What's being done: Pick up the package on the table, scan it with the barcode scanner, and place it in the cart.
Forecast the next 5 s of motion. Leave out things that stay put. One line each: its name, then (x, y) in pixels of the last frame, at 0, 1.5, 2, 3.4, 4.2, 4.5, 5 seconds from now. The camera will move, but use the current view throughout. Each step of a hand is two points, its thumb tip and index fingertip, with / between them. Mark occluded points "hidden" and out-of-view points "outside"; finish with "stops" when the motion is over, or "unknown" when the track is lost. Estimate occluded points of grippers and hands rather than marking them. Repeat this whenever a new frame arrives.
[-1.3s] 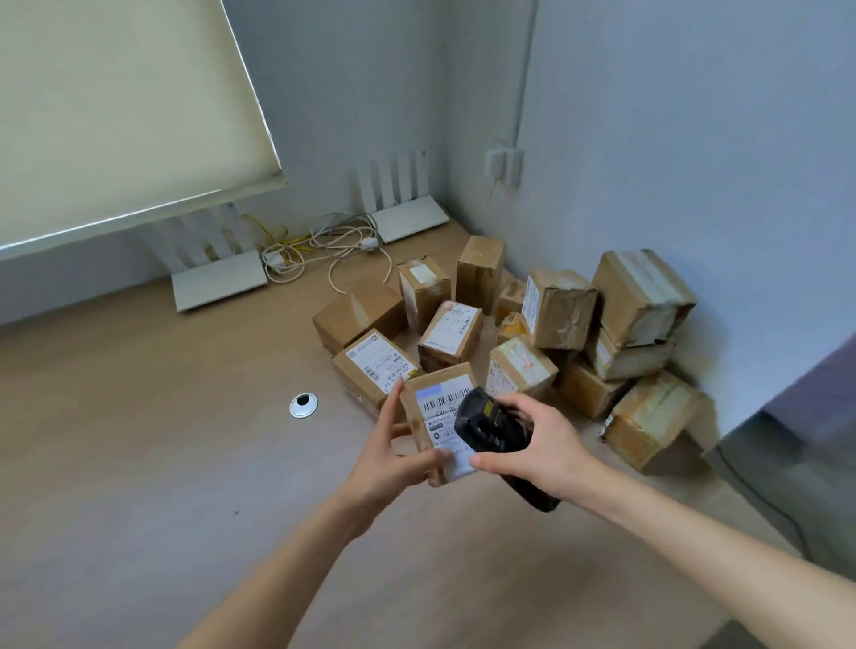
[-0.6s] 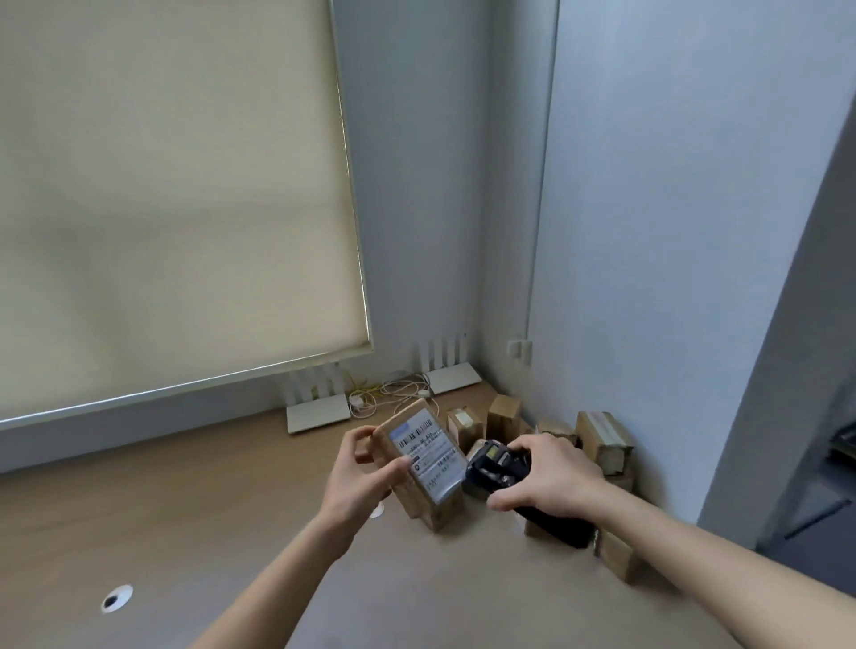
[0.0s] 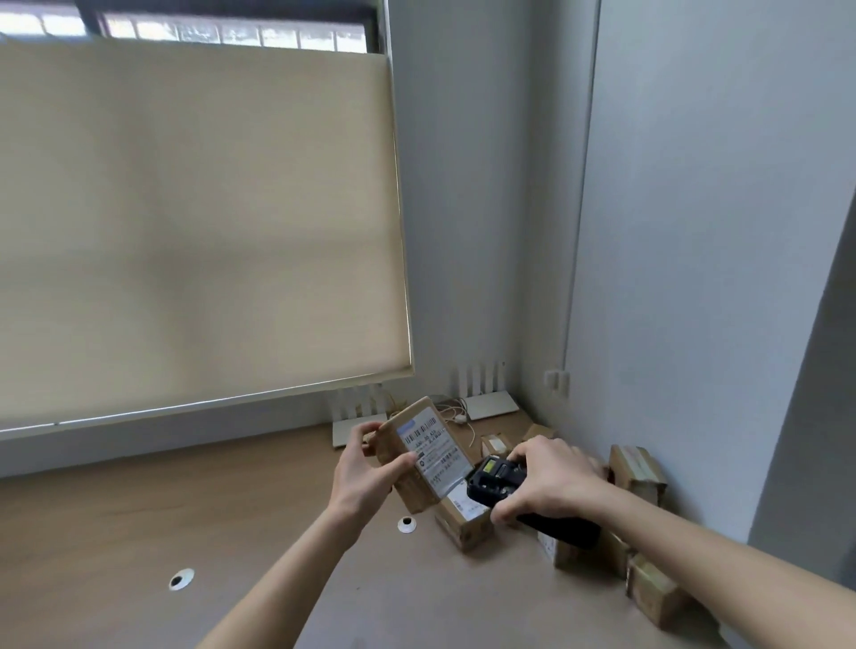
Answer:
black handheld barcode scanner: (524, 498) hidden hidden hidden outside outside (537, 542)

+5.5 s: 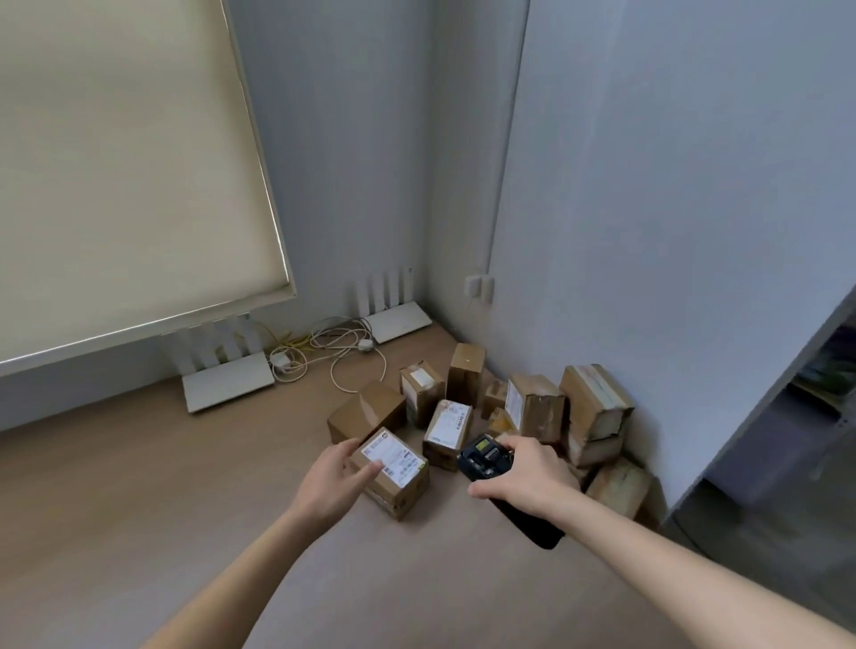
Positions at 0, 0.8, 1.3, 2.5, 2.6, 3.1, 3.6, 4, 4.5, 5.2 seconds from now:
black handheld barcode scanner: (506, 487) (429, 482) (424, 474) (248, 600) (244, 605) (204, 630) outside hidden hidden hidden
cardboard package with white label: (392, 471) (388, 465) (380, 448) outside outside outside hidden hidden hidden hidden
left hand: (381, 457)/(360, 438) (365, 459)/(348, 451) (360, 444)/(352, 436) outside outside outside unknown
right hand: (459, 488)/(491, 442) (402, 478)/(421, 465) (396, 474)/(414, 455) outside/(211, 549) outside/(207, 552) outside/(152, 564) outside unknown

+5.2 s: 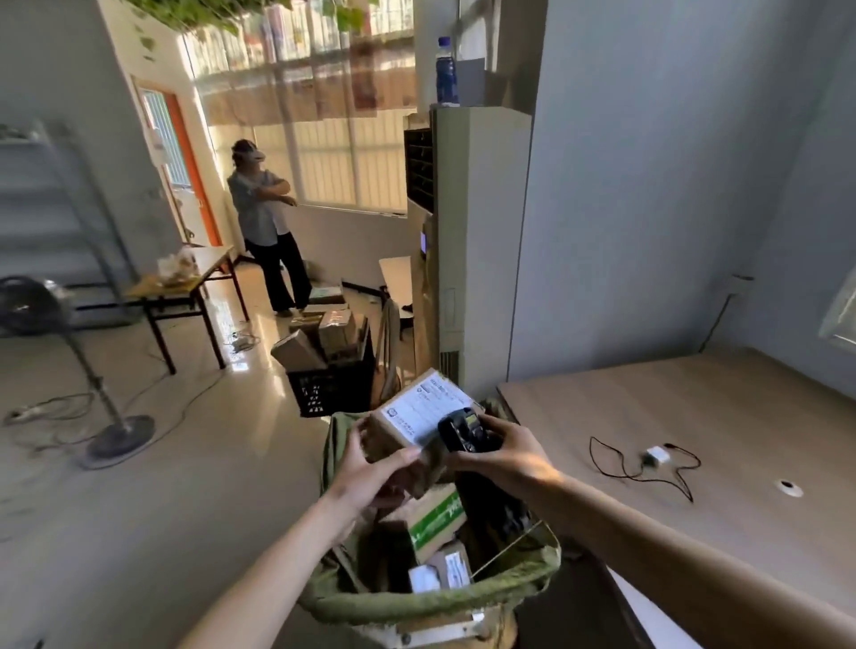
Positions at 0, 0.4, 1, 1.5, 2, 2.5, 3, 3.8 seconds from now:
black handheld barcode scanner: (481, 452) (457, 426) (473, 445) (529, 439) outside hidden hidden hidden
cardboard package with white label: (420, 428) (426, 419) (442, 439) (431, 432) hidden hidden hidden hidden
left hand: (422, 454)/(383, 419) (417, 429)/(399, 426) (419, 440)/(410, 445) (449, 411)/(447, 401) (761, 453)/(745, 420) unknown
right hand: (443, 465)/(455, 422) (433, 426)/(446, 402) (451, 440)/(466, 427) (498, 433)/(527, 416) outside unknown

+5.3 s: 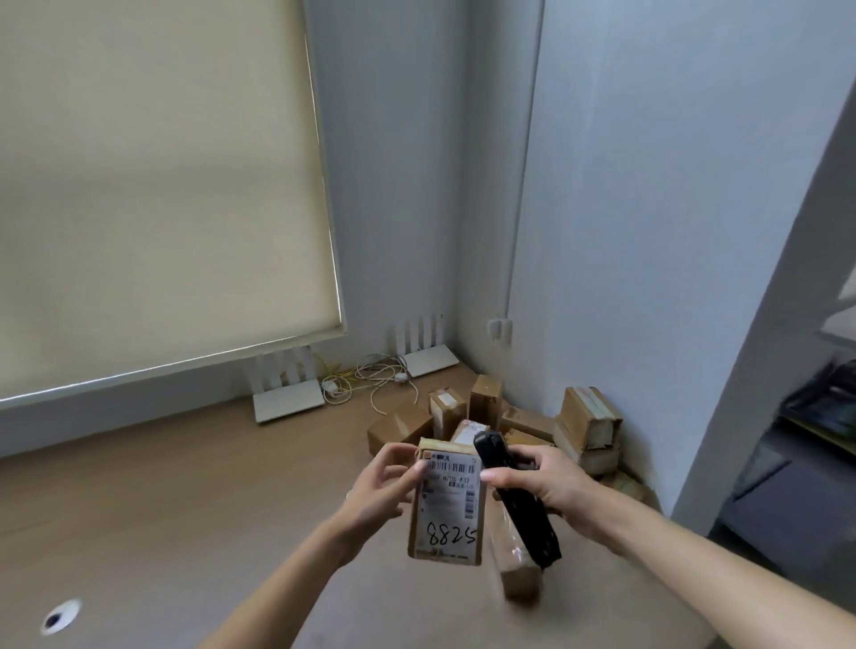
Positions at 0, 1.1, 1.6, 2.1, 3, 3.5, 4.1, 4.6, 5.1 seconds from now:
black handheld barcode scanner: (519, 498) (463, 492) (473, 510) (488, 491) (467, 544) (491, 507) (452, 499) (357, 554) hidden
small cardboard package marked 5288: (448, 502) (371, 451) (389, 479) (382, 505) (365, 501) (328, 483) (281, 517) outside hidden
left hand: (428, 462)/(425, 457) (360, 451)/(341, 411) (369, 471)/(347, 459) (353, 498)/(332, 486) (346, 489)/(300, 446) (301, 463)/(274, 428) (246, 485)/(220, 443) (5, 633)/outside unknown
right hand: (481, 480)/(479, 459) (412, 486)/(410, 447) (416, 512)/(425, 461) (428, 501)/(440, 431) (405, 544)/(420, 502) (456, 545)/(448, 478) (465, 539)/(446, 473) (366, 611)/(342, 515) unknown

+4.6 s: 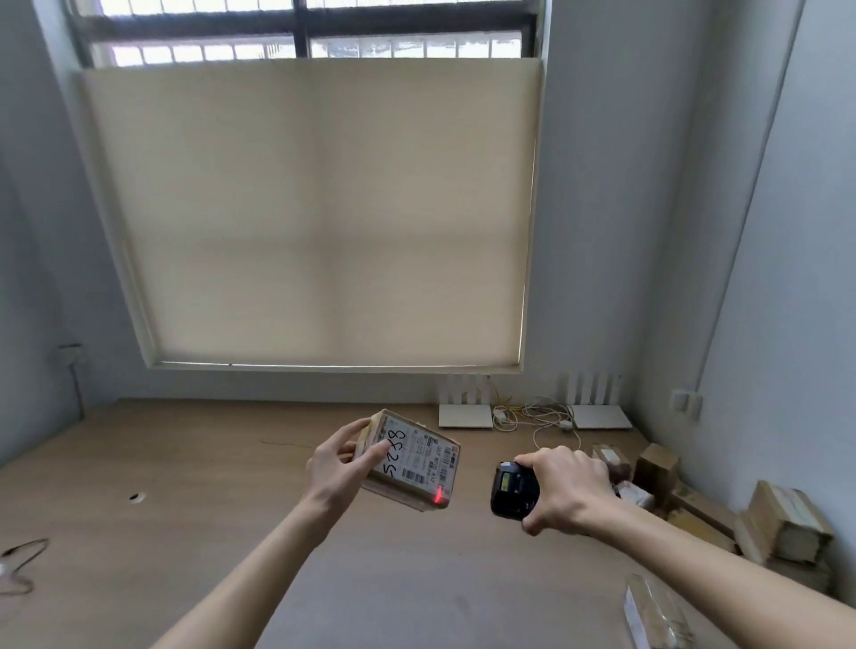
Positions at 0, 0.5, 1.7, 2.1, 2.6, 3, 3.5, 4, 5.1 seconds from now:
black handheld barcode scanner: (522, 494) (148, 594) hidden outside outside outside outside outside outside
small cardboard package marked 5288: (409, 460) outside hidden hidden hidden hidden hidden hidden hidden
left hand: (387, 444)/(375, 420) outside unknown
right hand: (523, 525)/(515, 470) (72, 636)/(132, 555) unknown

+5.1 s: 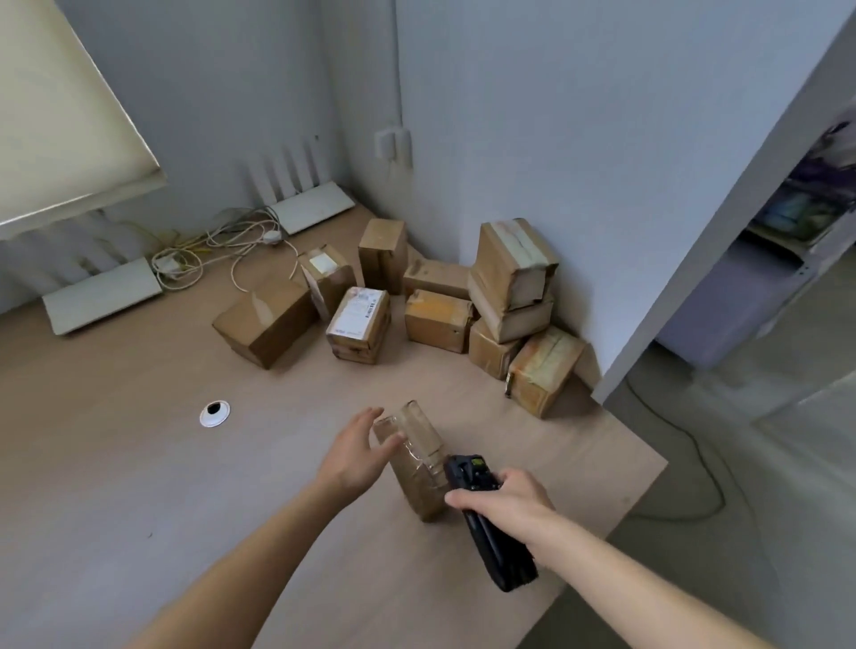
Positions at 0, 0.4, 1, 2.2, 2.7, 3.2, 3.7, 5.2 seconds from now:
black handheld barcode scanner: (490, 522) (475, 484) (448, 373) hidden hidden hidden hidden hidden
creased taped cardboard package with blue-white label: (416, 459) (417, 462) (349, 365) hidden hidden hidden hidden hidden
left hand: (402, 429)/(381, 408) (403, 415)/(388, 410) (303, 394)/(288, 351) unknown
right hand: (442, 500)/(481, 490) (441, 458)/(461, 467) (397, 340)/(431, 320) unknown

